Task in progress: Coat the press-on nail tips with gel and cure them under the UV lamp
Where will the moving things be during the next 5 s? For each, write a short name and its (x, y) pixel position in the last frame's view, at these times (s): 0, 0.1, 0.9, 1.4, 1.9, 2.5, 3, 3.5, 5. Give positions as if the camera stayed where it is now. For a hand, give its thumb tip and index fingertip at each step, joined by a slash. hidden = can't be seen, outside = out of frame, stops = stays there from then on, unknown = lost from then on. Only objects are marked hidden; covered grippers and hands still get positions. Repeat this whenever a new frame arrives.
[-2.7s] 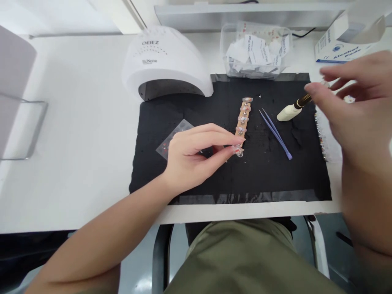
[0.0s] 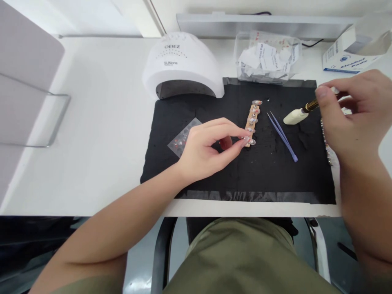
gold-handled gel brush cap: (316, 103) (311, 105) (311, 106) (312, 105) (311, 105) (316, 102) (320, 101) (329, 99) (285, 119)
decorated press-on nail tip on small metal stand: (251, 141) (251, 141) (250, 141) (250, 141) (250, 141) (250, 140) (251, 141) (247, 129) (244, 130)
left hand: (246, 141)/(252, 143) (247, 140)/(252, 142) (246, 140)/(250, 141) (246, 140)/(250, 141) (247, 140)/(251, 142) (247, 141)/(251, 143) (247, 141)/(251, 143) (242, 132)/(241, 134) (239, 132)/(240, 131)
right hand: (318, 95)/(314, 95) (315, 96)/(311, 95) (315, 94)/(312, 95) (316, 96)/(314, 82) (319, 95)/(314, 90) (321, 95)/(316, 88) (326, 93)/(323, 86) (356, 100)/(327, 95) (291, 129)/(293, 111)

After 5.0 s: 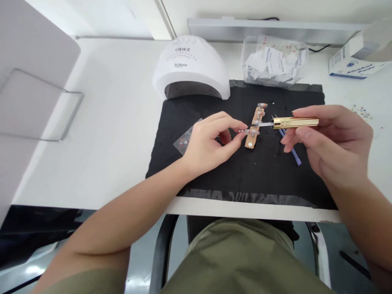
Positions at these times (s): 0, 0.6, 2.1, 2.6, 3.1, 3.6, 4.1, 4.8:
gold-handled gel brush cap: (290, 123) (285, 127) (281, 129) (286, 127) (286, 128) (282, 131) (279, 131) (286, 127)
right hand: (297, 132)/(299, 114) (290, 130)/(290, 119) (284, 131)/(285, 122) (290, 129)/(290, 119) (284, 137)/(289, 120) (287, 129)/(282, 131) (283, 127)/(281, 133) (291, 122)/(288, 129)

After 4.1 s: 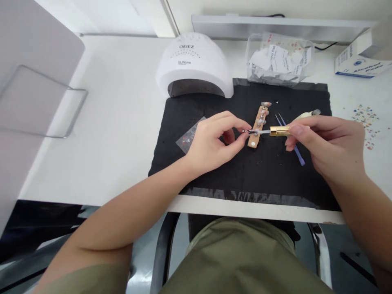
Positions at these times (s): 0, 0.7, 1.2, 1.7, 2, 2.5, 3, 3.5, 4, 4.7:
gold-handled gel brush cap: (284, 131) (291, 127) (285, 131) (293, 126) (287, 130) stops
right hand: (288, 127)/(286, 132) (296, 121)/(293, 128) (289, 126)/(286, 130) (298, 122)/(295, 129) (292, 126)/(288, 130) (287, 127)/(286, 131) (293, 126)/(290, 129) (288, 128)/(286, 129) (292, 125)/(291, 127) (286, 133)/(288, 123)

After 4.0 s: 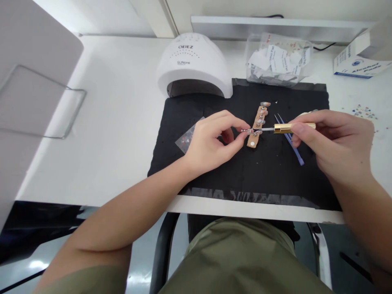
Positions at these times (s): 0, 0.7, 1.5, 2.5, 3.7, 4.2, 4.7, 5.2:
right hand: (291, 125)/(290, 127) (286, 133)/(288, 123) (286, 131)/(288, 124) (289, 127)/(286, 131) (291, 122)/(289, 129) (301, 122)/(296, 130) (288, 127)/(285, 130) (290, 124)/(287, 130)

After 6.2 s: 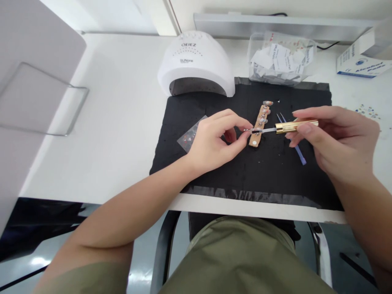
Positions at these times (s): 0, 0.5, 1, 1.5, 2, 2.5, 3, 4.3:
right hand: (295, 127)/(299, 114) (293, 127)/(292, 120) (293, 124)/(292, 121) (300, 118)/(300, 120) (300, 126)/(304, 113) (297, 128)/(301, 118) (292, 129)/(294, 119) (292, 127)/(294, 117)

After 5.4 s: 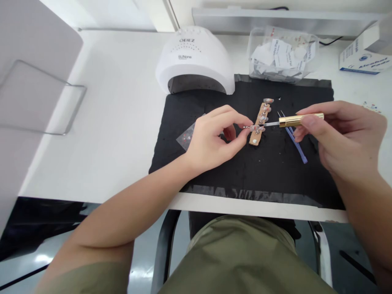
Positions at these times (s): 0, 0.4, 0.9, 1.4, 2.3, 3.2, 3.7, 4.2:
right hand: (299, 118)/(301, 114) (303, 121)/(306, 113) (294, 127)/(298, 116) (296, 127)/(304, 115) (295, 134)/(303, 116) (293, 130)/(295, 117) (293, 129)/(295, 118) (294, 125)/(296, 115)

